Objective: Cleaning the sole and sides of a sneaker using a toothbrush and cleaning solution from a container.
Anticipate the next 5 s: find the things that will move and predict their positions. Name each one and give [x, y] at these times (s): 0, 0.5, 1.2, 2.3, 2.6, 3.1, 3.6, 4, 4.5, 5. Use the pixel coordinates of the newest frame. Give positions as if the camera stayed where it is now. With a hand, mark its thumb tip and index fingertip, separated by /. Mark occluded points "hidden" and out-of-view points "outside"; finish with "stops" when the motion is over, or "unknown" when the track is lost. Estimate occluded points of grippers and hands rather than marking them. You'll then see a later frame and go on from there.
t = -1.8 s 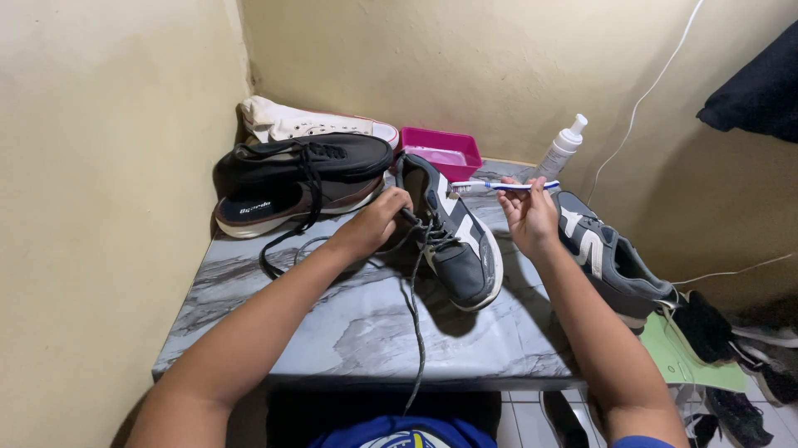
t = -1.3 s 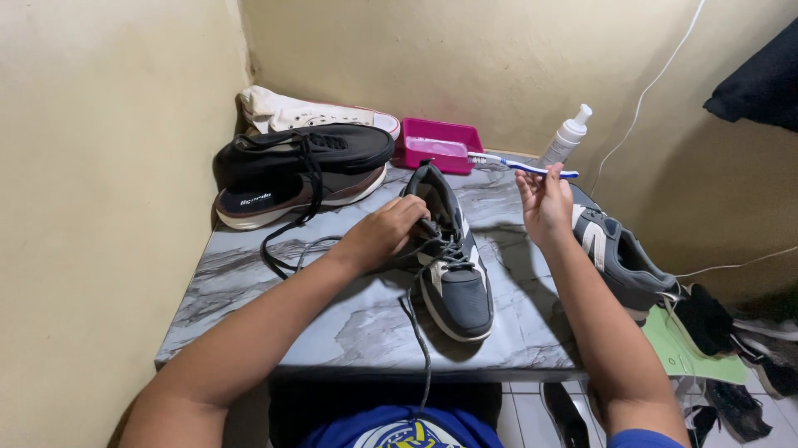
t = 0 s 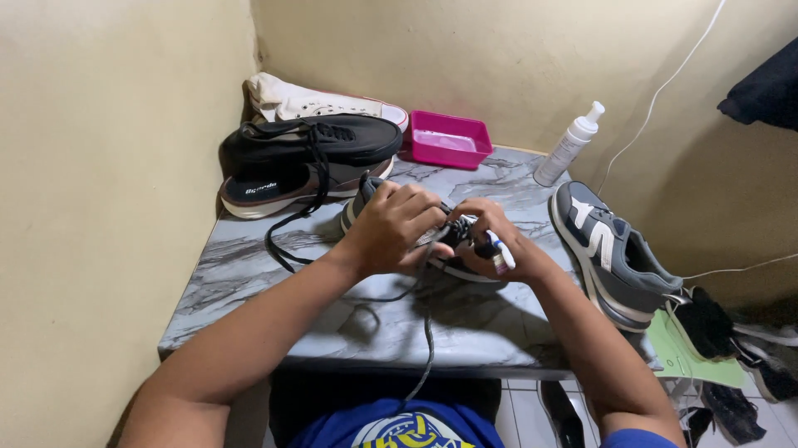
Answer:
gray and navy sneaker: [446, 239] [434, 241] [432, 234] [433, 235] [433, 235] [430, 237] [430, 235] [441, 212] [432, 205] [424, 208]
blue and white toothbrush: [495, 245] [542, 186] [484, 200] [668, 170] [562, 160] [494, 199] [497, 198] [513, 202] [480, 191] [481, 205]
left hand: [453, 255]/[440, 222] [409, 179]/[422, 183] [316, 231]/[338, 223] [391, 294]/[382, 294] [406, 276]/[397, 272] [354, 200]/[388, 190] [385, 209]/[372, 199] [404, 197]/[385, 198] [386, 195]/[379, 210] [382, 204]/[383, 213]
right hand: [455, 253]/[479, 246] [475, 202]/[505, 214] [464, 229]/[497, 246] [622, 155]/[612, 165] [531, 168]/[526, 172] [476, 238]/[503, 224] [477, 256]/[487, 217] [491, 205]/[500, 200] [465, 236]/[493, 229] [464, 239]/[494, 242]

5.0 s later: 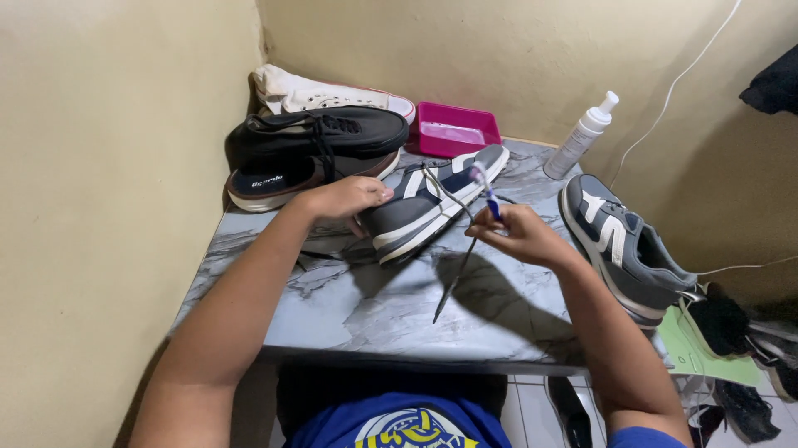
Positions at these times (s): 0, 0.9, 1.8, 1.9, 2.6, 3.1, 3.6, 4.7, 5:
blue and white toothbrush: [491, 199] [477, 65] [470, 152] [475, 178] [466, 207] [463, 206] [464, 208] [472, 208] [446, 234]
left hand: [391, 198]/[391, 206] [409, 196]/[389, 212] [388, 198]/[387, 173] [389, 199]/[385, 180] [372, 186]/[406, 173] [372, 188]/[390, 193] [328, 146]/[313, 183] [402, 191]/[402, 168] [420, 198]/[424, 180]
right hand: [474, 233]/[504, 237] [412, 116]/[448, 117] [487, 159]/[478, 155] [489, 180]/[481, 176] [481, 207]/[471, 202] [478, 205]/[470, 201] [477, 209]/[470, 203] [476, 206]/[477, 205] [442, 237]/[445, 230]

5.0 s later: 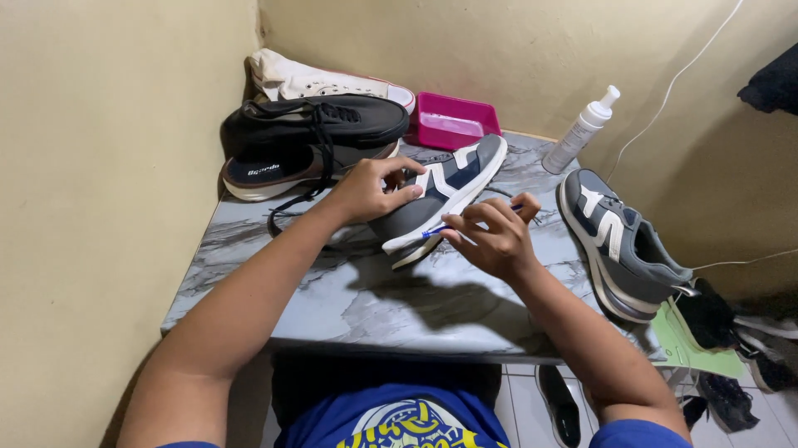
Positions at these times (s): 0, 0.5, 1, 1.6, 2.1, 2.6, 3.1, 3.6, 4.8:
blue and white toothbrush: [446, 227] [455, 237] [462, 229] [440, 242] [454, 237] [458, 229] [455, 226] [453, 225] [508, 204]
right hand: [442, 230]/[446, 223] [452, 238]/[455, 231] [473, 220]/[478, 224] [444, 232]/[453, 242] [458, 228]/[467, 237] [462, 224]/[468, 223] [454, 227]/[456, 215] [462, 220]/[456, 217] [523, 213]/[515, 211]

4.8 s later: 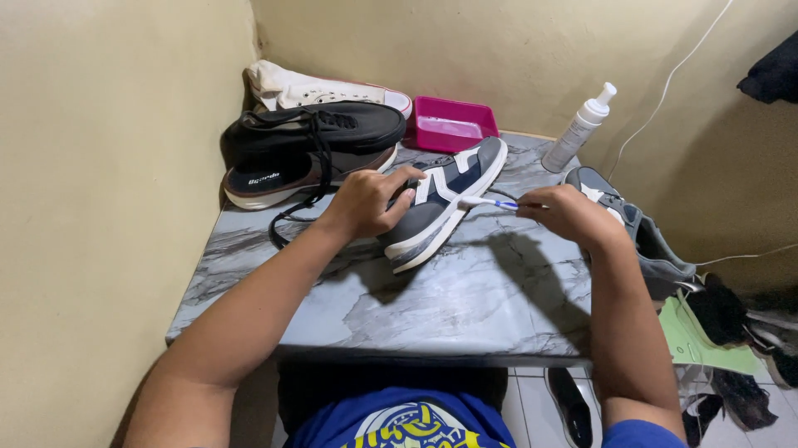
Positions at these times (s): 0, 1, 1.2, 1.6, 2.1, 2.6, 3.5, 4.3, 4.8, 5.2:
blue and white toothbrush: [506, 204] [494, 207] [489, 206] [501, 194] [514, 195] [507, 195] [486, 227] [518, 168] [515, 176] [519, 168]
right hand: [521, 213]/[514, 211] [501, 216]/[504, 221] [497, 216]/[502, 222] [514, 209]/[516, 210] [527, 213]/[532, 216] [519, 219]/[521, 226] [499, 238]/[493, 240] [523, 177]/[510, 162] [515, 184]/[504, 170] [525, 168]/[513, 162]

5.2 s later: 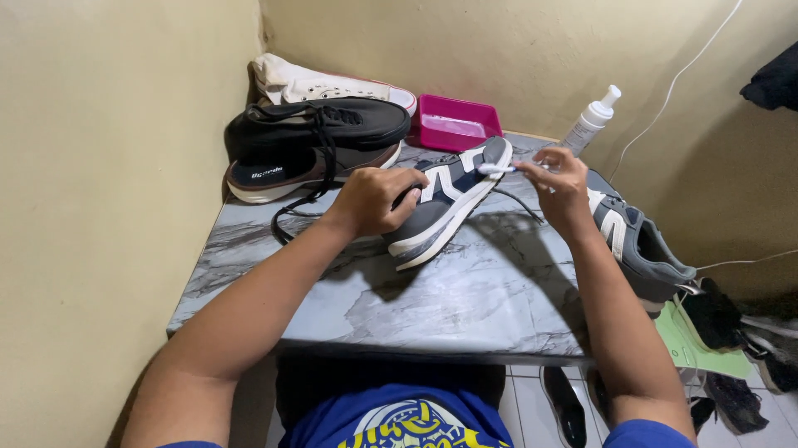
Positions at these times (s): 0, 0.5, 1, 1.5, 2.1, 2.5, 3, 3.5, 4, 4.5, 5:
blue and white toothbrush: [521, 168] [521, 167] [504, 176] [498, 183] [496, 183] [493, 186] [502, 183] [516, 171] [519, 171] [505, 177] [508, 183]
right hand: [527, 168]/[516, 162] [530, 168]/[519, 163] [512, 176]/[500, 173] [505, 183]/[491, 178] [508, 182]/[491, 179] [506, 186]/[489, 182] [515, 184]/[499, 183] [524, 178]/[501, 172] [525, 179]/[499, 174] [513, 181]/[490, 178] [513, 184]/[488, 185]

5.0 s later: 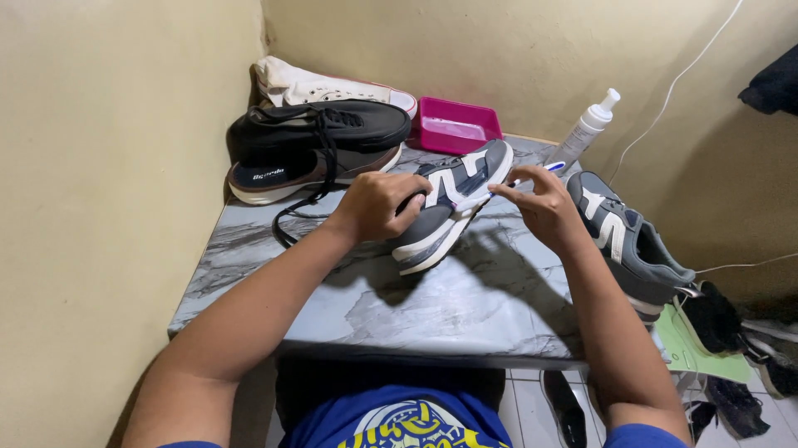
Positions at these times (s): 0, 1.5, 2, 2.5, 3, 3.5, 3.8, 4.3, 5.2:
blue and white toothbrush: [509, 185] [484, 193] [474, 204] [478, 204] [479, 202] [466, 206] [487, 193] [471, 211] [470, 212]
left hand: [423, 194]/[428, 190] [422, 194]/[428, 192] [404, 182]/[425, 187] [410, 182]/[427, 191] stops
right hand: [514, 187]/[489, 188] [496, 197]/[473, 192] [485, 203]/[466, 205] [482, 208]/[460, 209] [481, 205]/[464, 207] [473, 208]/[452, 209] [497, 195]/[473, 192] [477, 209]/[460, 213] [474, 214]/[448, 214]

